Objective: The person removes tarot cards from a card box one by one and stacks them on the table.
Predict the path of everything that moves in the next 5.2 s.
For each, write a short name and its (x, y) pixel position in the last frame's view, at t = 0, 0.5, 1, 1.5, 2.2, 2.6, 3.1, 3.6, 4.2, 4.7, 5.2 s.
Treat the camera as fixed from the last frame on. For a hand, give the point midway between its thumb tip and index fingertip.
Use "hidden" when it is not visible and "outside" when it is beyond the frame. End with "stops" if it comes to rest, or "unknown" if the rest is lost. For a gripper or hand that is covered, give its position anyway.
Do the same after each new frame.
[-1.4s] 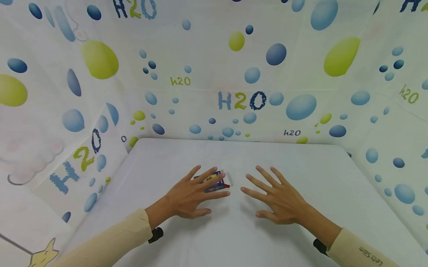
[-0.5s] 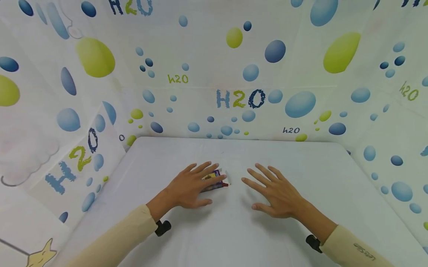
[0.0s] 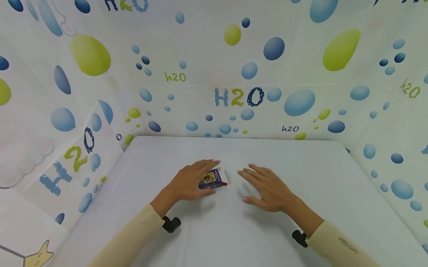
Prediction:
purple tarot card box: (211, 179) (211, 179) (211, 179) (211, 178) (214, 177) (217, 181) (222, 186) (221, 195) stops
left hand: (213, 176) (212, 174) (212, 176) (209, 179) (212, 178) (216, 181) (222, 186) (222, 195) stops
right hand: (235, 186) (230, 179) (226, 172) (223, 170) (224, 169) (227, 175) (229, 182) (229, 193) (230, 193) stops

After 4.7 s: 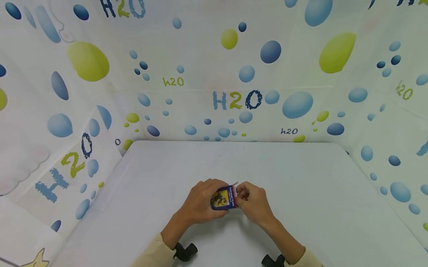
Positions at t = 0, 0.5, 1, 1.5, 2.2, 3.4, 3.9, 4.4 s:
purple tarot card box: (223, 198) (222, 196) (221, 194) (220, 193) (219, 192) (215, 189) (213, 187) (211, 186)
left hand: (223, 199) (223, 197) (223, 194) (222, 193) (221, 192) (217, 189) (215, 187) (213, 186)
right hand: (231, 196) (232, 195) (232, 189) (233, 186) (235, 184) (242, 181) stops

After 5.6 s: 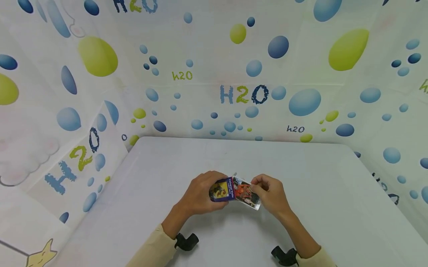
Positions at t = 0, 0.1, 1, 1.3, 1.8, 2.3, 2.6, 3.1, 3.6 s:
tarot card with red figure: (246, 193) (247, 193) (249, 193) (249, 192) (252, 186) (258, 181) (259, 181) (260, 186) (262, 191)
right hand: (246, 186) (246, 185) (245, 185) (246, 185) (252, 180) (258, 177) (260, 177) (261, 183) (262, 189)

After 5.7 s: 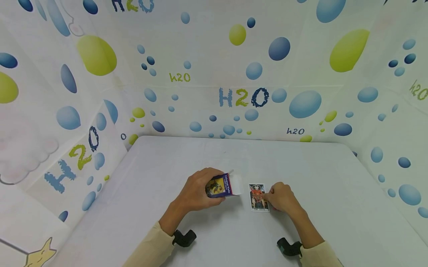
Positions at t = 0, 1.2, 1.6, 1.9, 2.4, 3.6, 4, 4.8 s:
right hand: (261, 199) (254, 180) (248, 177) (243, 177) (234, 184) (234, 188) (236, 184) (243, 181)

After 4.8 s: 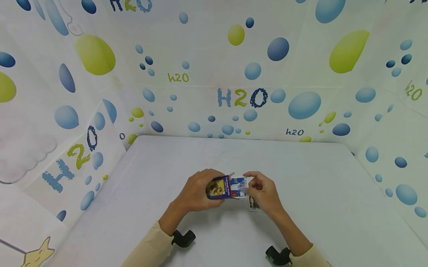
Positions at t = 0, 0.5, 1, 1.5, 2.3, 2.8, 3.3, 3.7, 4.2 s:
tarot card with blue and white figure: (239, 187) (239, 185) (240, 187) (242, 189) (241, 190) (241, 191) (244, 189) (249, 184) (255, 183)
right hand: (240, 182) (244, 181) (245, 181) (249, 187) (238, 184) (238, 185) (243, 184) (251, 179) (256, 179)

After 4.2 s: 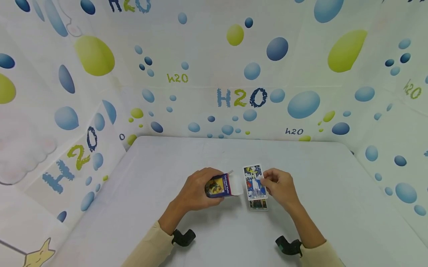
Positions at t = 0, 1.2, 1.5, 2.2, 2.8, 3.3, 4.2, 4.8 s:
tarot card with blue and white figure: (255, 182) (257, 193) (258, 194) (257, 196) (257, 196) (257, 196) (254, 203) (254, 203)
right hand: (256, 179) (258, 190) (258, 193) (257, 193) (255, 190) (255, 191) (240, 180) (231, 187)

